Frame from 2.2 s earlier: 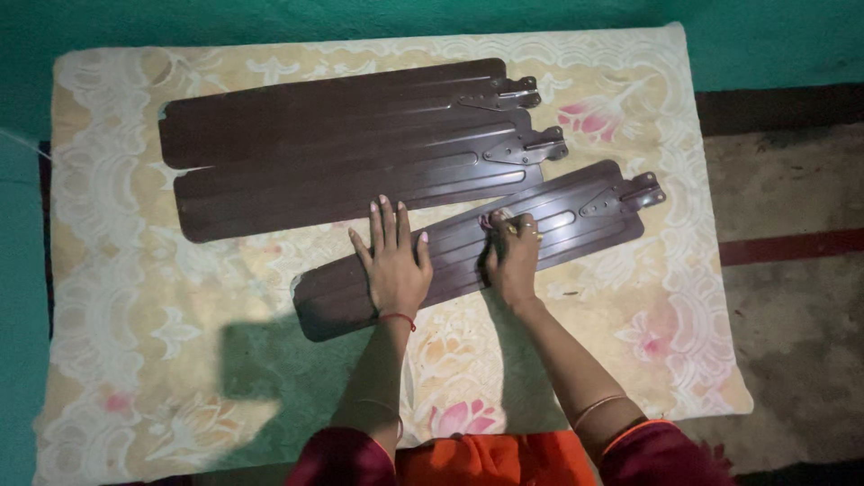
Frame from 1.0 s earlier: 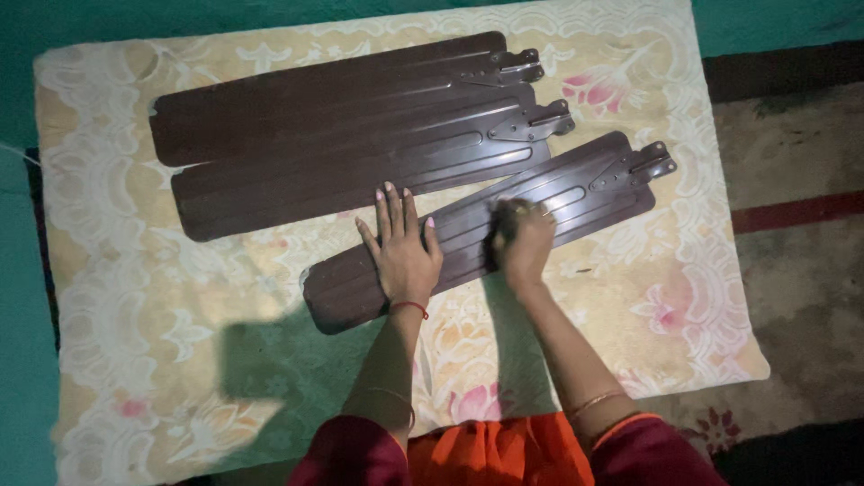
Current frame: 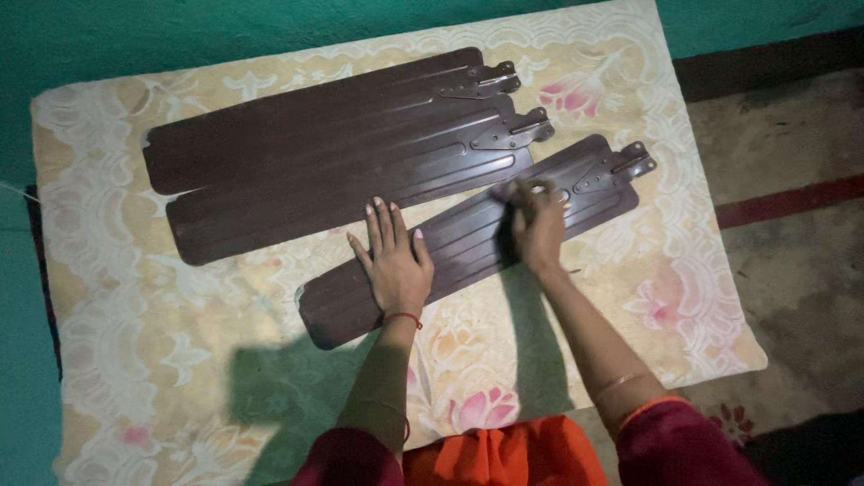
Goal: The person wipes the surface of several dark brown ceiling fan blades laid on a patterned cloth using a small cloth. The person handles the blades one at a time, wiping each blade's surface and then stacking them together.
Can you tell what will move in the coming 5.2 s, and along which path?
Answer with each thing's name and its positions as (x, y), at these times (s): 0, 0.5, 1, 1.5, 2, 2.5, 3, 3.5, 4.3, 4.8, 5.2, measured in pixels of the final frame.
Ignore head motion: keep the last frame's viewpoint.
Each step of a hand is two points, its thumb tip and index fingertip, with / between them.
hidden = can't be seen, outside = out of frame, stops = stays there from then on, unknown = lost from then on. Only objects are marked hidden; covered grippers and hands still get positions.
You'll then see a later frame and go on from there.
small pink and white wiping cloth: (516, 194) (463, 208) (446, 262) (517, 224) (475, 248) (507, 245) (481, 244) (404, 255) (375, 344) (498, 248) (566, 197)
left hand: (418, 232)/(393, 204) (425, 229)/(391, 203) (425, 233)/(398, 207) (415, 233)/(393, 204) (412, 234)/(393, 201) (411, 240)/(392, 205) (332, 260)/(299, 230) (304, 263)/(280, 233) (311, 261)/(305, 227) (447, 235)/(419, 200) (452, 223)/(423, 194)
right hand: (519, 213)/(515, 186) (470, 220)/(464, 188) (451, 284)/(434, 260) (523, 243)/(520, 219) (475, 260)/(473, 247) (509, 263)/(510, 236) (489, 241)/(497, 245) (400, 281)/(406, 241) (403, 362)/(395, 353) (507, 269)/(497, 238) (569, 216)/(569, 187)

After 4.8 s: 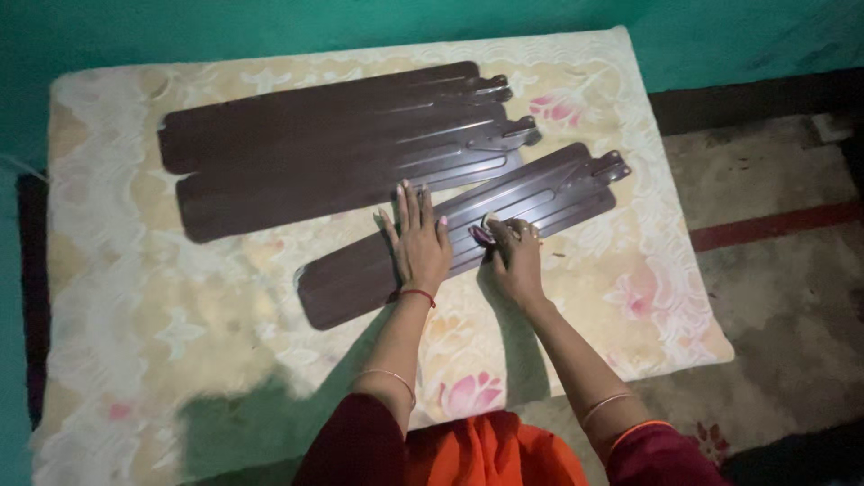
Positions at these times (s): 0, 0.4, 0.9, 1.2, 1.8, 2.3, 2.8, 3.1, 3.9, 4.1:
small pink and white wiping cloth: (489, 232) (550, 192) (512, 207) (498, 226) (553, 214) (545, 208) (514, 231) (537, 223) (594, 196) (575, 200)
left hand: (443, 218)/(419, 185) (447, 209)/(421, 181) (449, 206)/(424, 178) (450, 206)/(423, 179) (496, 198)/(471, 168) stops
right hand: (496, 252)/(488, 223) (553, 209)/(553, 183) (520, 222)/(515, 189) (510, 244)/(494, 216) (562, 231)/(555, 201) (550, 229)/(548, 194) (527, 254)/(510, 230) (545, 243)/(537, 212) (593, 207)/(598, 180) (576, 219)/(580, 183)

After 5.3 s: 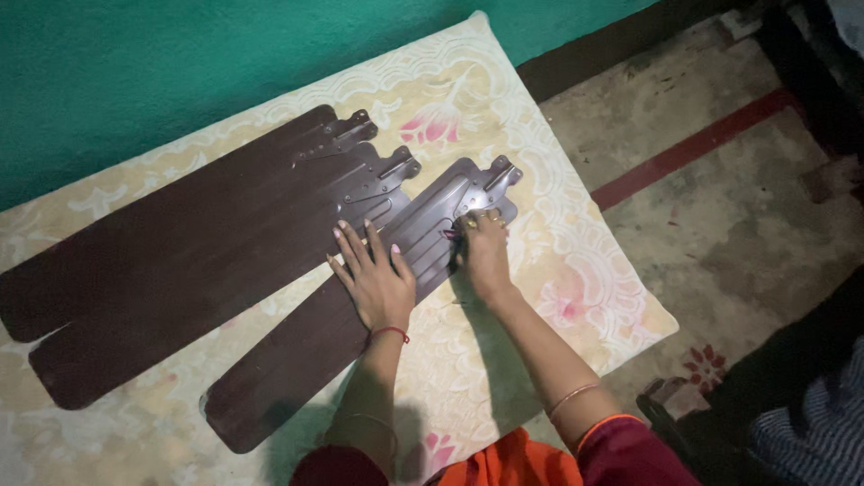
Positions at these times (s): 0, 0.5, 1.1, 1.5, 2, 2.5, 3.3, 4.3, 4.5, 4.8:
small pink and white wiping cloth: (459, 228) (454, 236) (460, 212) (470, 189) (464, 208) (451, 197) (444, 195) (449, 242) (469, 238) (514, 223)
right hand: (462, 252)/(461, 224) (469, 254)/(450, 232) (472, 233)/(457, 205) (486, 202)/(473, 184) (479, 219)/(461, 207) (463, 226)/(450, 191) (441, 222)/(436, 186) (461, 268)/(438, 242) (478, 261)/(459, 232) (524, 253)/(507, 215)

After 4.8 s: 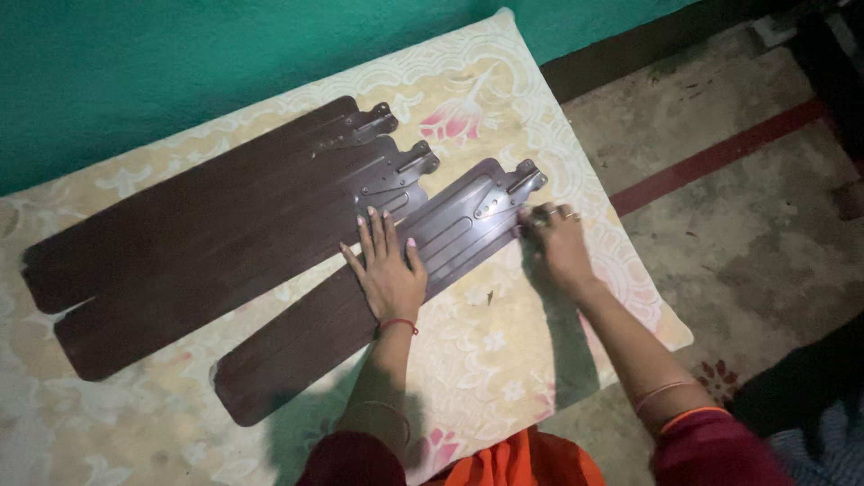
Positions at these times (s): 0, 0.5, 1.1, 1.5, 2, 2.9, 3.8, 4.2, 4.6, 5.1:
dark brown ceiling fan blade: (385, 286) (386, 287) (386, 288) (379, 294) (371, 300) (367, 300) (368, 302) (367, 299) (374, 300) (370, 291)
small pink and white wiping cloth: (527, 220) (512, 195) (504, 198) (501, 198) (491, 208) (511, 196) (518, 190) (493, 205) (476, 208) (451, 196)
left hand: (410, 242)/(384, 213) (413, 242)/(382, 215) (412, 242)/(381, 214) (443, 235)/(407, 211) (446, 228)/(412, 200) (444, 229)/(409, 202) (443, 230)/(408, 204) (444, 229)/(409, 203) (438, 234)/(410, 207) (379, 266)/(343, 242)
right hand: (535, 251)/(520, 212) (513, 209)/(505, 191) (518, 229)/(494, 194) (510, 221)/(498, 185) (499, 240)/(479, 202) (529, 218)/(506, 187) (531, 208)/(515, 173) (509, 229)/(486, 190) (484, 237)/(463, 208) (457, 228)/(439, 195)

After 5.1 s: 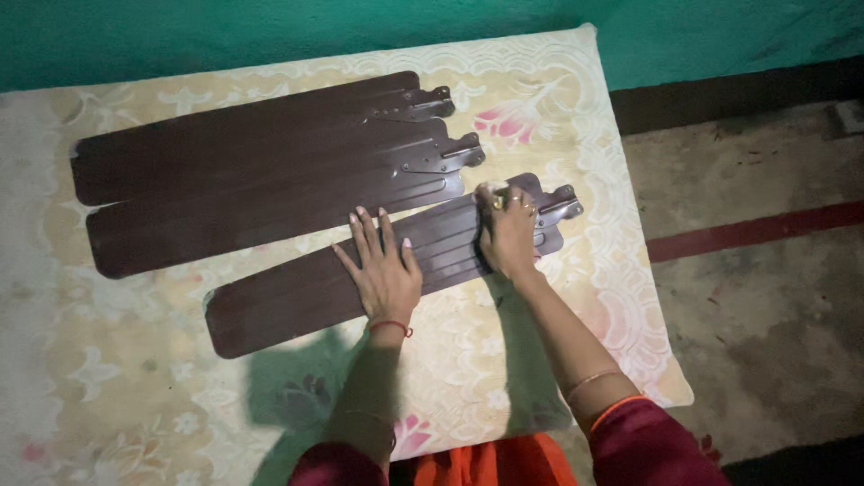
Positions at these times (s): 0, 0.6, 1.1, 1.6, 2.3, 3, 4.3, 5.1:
dark brown ceiling fan blade: (391, 266) (392, 265) (396, 263) (396, 278) (396, 283) (392, 266) (402, 257) (397, 264)
small pink and white wiping cloth: (493, 193) (474, 208) (442, 250) (480, 253) (451, 237) (391, 228) (287, 292) (427, 225)
left hand: (406, 244)/(378, 212) (409, 238)/(383, 206) (353, 253)/(307, 226) (232, 328)/(195, 340) (226, 318)/(232, 297) (206, 299)/(223, 294) (232, 293)/(250, 282) (216, 301)/(229, 291)
right hand: (491, 226)/(481, 189) (481, 240)/(461, 200) (460, 272)/(437, 247) (472, 281)/(479, 252) (453, 251)/(450, 230) (375, 246)/(395, 215) (286, 319)/(276, 288) (421, 244)/(425, 213)

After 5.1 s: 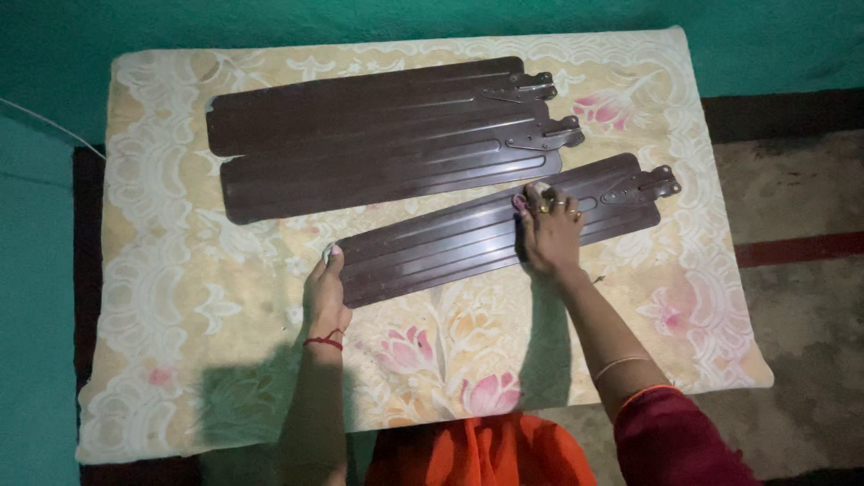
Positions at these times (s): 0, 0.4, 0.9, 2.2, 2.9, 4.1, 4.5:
dark brown ceiling fan blade: (495, 234) (496, 241) (496, 238) (491, 253) (492, 237) (486, 228) (483, 231)
small pink and white wiping cloth: (532, 197) (585, 181) (633, 178) (587, 295) (486, 220) (440, 229) (509, 208)
left hand: (335, 250)/(338, 245) (338, 254)/(341, 247) (328, 253)/(335, 248) (332, 288)/(336, 269) (323, 265)/(337, 251) (338, 256)/(332, 245) (332, 262)/(324, 251)
right hand: (525, 215)/(530, 186) (573, 189)/(584, 168) (634, 179)/(649, 170) (603, 264)/(597, 270) (476, 226)/(481, 197) (445, 260)/(427, 218) (507, 234)/(499, 193)

